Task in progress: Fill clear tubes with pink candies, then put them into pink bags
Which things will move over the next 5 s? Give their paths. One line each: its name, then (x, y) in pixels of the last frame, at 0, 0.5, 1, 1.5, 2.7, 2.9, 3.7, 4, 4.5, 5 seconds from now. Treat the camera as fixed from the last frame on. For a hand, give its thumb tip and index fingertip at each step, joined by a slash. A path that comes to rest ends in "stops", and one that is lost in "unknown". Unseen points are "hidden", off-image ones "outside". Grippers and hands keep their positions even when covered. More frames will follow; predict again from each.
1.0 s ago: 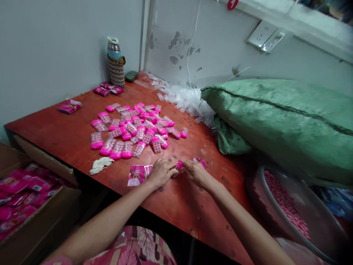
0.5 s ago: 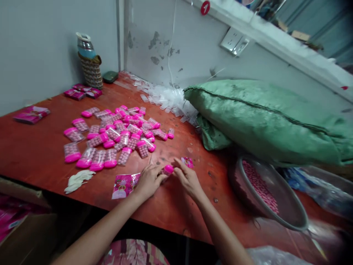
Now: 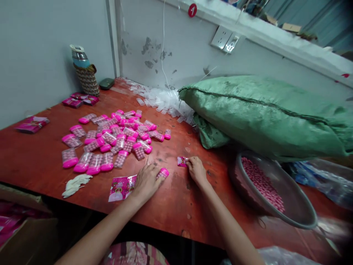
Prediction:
pink printed bag: (183, 161) (182, 161) (163, 168) (150, 172) (139, 167) (142, 165) (147, 166) (149, 168) (141, 172) hidden
clear candy tube with pink cap: (163, 174) (165, 171) (158, 181) (162, 178) (147, 179) (149, 178) (149, 179) hidden hidden hidden
left hand: (164, 175)/(164, 172) (169, 171)/(170, 166) (163, 164)/(164, 171) (150, 170)/(150, 175) (140, 165)/(141, 171) (143, 167)/(143, 168) (150, 172)/(151, 174) (151, 175)/(152, 180) (148, 179)/(148, 184) (91, 197)/(94, 182)
right hand: (188, 162)/(186, 162) (187, 160)/(185, 161) (169, 162)/(168, 155) (166, 165)/(167, 169) (145, 185)/(145, 185) (147, 185)/(147, 184) (147, 185)/(148, 187) (150, 184)/(149, 184) (146, 184)/(149, 182) (144, 181)/(144, 182)

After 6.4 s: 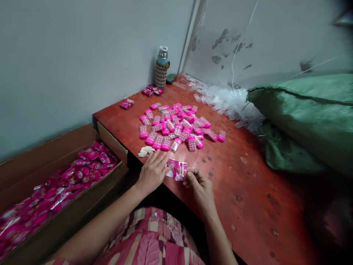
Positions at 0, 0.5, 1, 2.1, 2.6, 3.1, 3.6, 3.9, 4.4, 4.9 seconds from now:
pink printed bag: (180, 171) (179, 165) (174, 166) (176, 161) (175, 160) (180, 158) (184, 157) (186, 160) (178, 161) hidden
clear candy tube with pink cap: (192, 144) (192, 144) (192, 144) (188, 158) (190, 170) (187, 170) (189, 171) hidden hidden hidden
left hand: (166, 167)/(169, 156) (173, 170)/(178, 163) (175, 165)/(175, 169) (181, 160)/(181, 165) (176, 156)/(176, 158) (182, 156)/(181, 159) (192, 163)/(189, 169) (193, 168)/(192, 175) (184, 167)/(184, 172) (172, 170)/(174, 161)
right hand: (189, 173)/(188, 175) (182, 166)/(184, 161) (188, 149)/(189, 149) (188, 160)/(187, 162) (191, 177)/(186, 179) (189, 176)/(184, 179) (188, 175)/(185, 176) (189, 174)/(186, 177) (188, 172)/(189, 168) (192, 170)/(189, 171)

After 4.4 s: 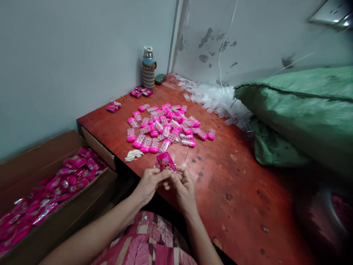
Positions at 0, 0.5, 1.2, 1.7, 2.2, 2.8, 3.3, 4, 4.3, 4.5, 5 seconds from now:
pink printed bag: hidden (164, 169) (165, 167) (158, 166) (158, 165) (164, 158) (167, 158) (164, 158) (163, 159) (164, 161) (98, 153)
clear candy tube with pink cap: hidden hidden (187, 143) (185, 139) (193, 148) (166, 168) (169, 169) (166, 172) (166, 172) (166, 175) hidden
left hand: (167, 171)/(168, 176) (159, 173)/(161, 164) (164, 169)/(167, 171) (157, 162)/(156, 167) (153, 155)/(153, 157) (160, 155)/(161, 160) (169, 161)/(167, 166) (167, 164)/(168, 168) (167, 164)/(168, 167) (168, 168)/(169, 174) (106, 160)/(122, 155)
right hand: (173, 174)/(175, 170) (177, 172)/(175, 173) (169, 168)/(169, 163) (183, 146)/(181, 144) (190, 149)/(195, 147) (165, 175)/(165, 173) (166, 175)/(167, 175) (169, 177)/(172, 170) (167, 179)/(170, 172) (169, 179)/(171, 174) (174, 170)/(175, 170)

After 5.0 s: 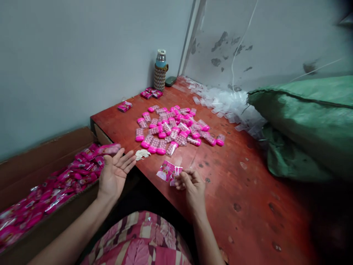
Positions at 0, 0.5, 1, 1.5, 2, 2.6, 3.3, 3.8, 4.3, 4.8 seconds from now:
pink printed bag: (167, 172) (167, 172) (169, 169) (158, 163) (149, 157) (160, 158) (169, 158) (168, 162) hidden hidden
clear candy tube with pink cap: (172, 149) (172, 149) (172, 149) (172, 149) (173, 148) (166, 170) (170, 172) hidden hidden hidden
left hand: (118, 157)/(132, 153) (163, 173)/(167, 167) (166, 167)/(170, 168) (160, 164)/(160, 166) (150, 156)/(149, 156) (160, 156)/(160, 163) (171, 167)/(170, 172) (168, 168)/(168, 173) (174, 179)/(174, 166) (176, 176)/(180, 168)
right hand: (182, 173)/(183, 173) (179, 174)/(178, 175) (174, 169)/(180, 160) (176, 158)/(180, 154) (170, 151)/(174, 150) (162, 176)/(164, 177) (167, 175)/(166, 181) (169, 175)/(173, 169) (194, 172)/(192, 172) (187, 171)/(189, 166)

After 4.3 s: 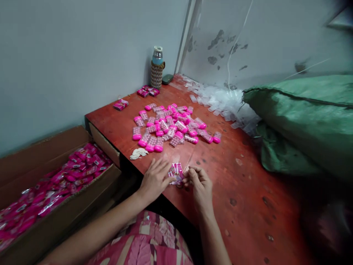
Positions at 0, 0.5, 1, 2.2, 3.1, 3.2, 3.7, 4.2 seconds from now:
pink printed bag: (175, 172) (177, 169) (162, 164) (153, 156) (162, 151) (162, 152) (166, 157) (162, 160)
clear candy tube with pink cap: (159, 145) (159, 145) (159, 145) (161, 164) (166, 166) (167, 166) hidden hidden
left hand: (172, 177)/(172, 164) (174, 174)/(178, 166) (162, 164)/(164, 167) (151, 154)/(150, 154) (165, 157)/(164, 162) (167, 158)/(165, 163) (172, 163)/(170, 168) (166, 168)/(167, 171)
right hand: (191, 170)/(190, 169) (185, 169)/(186, 163) (178, 167)/(184, 163) (164, 171)/(168, 167) (169, 169)/(171, 167) (169, 169)/(172, 167) (170, 171)/(173, 167) (167, 172)/(170, 169)

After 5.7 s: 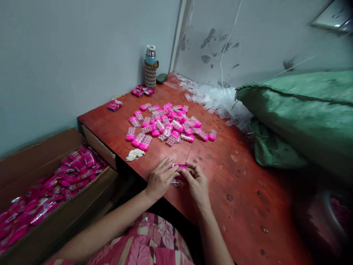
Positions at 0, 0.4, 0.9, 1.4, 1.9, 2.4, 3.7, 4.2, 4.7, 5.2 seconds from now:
pink printed bag: (180, 169) (166, 167) (155, 162) (163, 157) (168, 156) (171, 158) hidden hidden hidden hidden
clear candy tube with pink cap: (173, 138) (173, 138) (176, 139) (170, 168) (172, 168) hidden hidden hidden hidden hidden
pink printed bag: hidden hidden hidden hidden hidden hidden (173, 172) (175, 169) (170, 166) (162, 160)
clear candy tube with pink cap: hidden hidden hidden hidden hidden hidden hidden (188, 138) (185, 136) (192, 150)
left hand: (177, 174)/(180, 164) (169, 166)/(169, 171) (155, 156)/(155, 159) (161, 155)/(161, 157) (171, 160)/(169, 162) (175, 165)/(174, 172) (172, 173)/(175, 167) (174, 172)/(175, 162) (171, 165)/(170, 171) (162, 155)/(162, 158)
right hand: (185, 169)/(187, 164) (175, 152)/(176, 151) (174, 143)/(176, 140) (168, 175)/(168, 177) (169, 174)/(169, 173) (170, 173)/(169, 175) (189, 170)/(187, 174) (183, 168)/(187, 161) (185, 139)/(183, 135) (197, 148)/(199, 148)

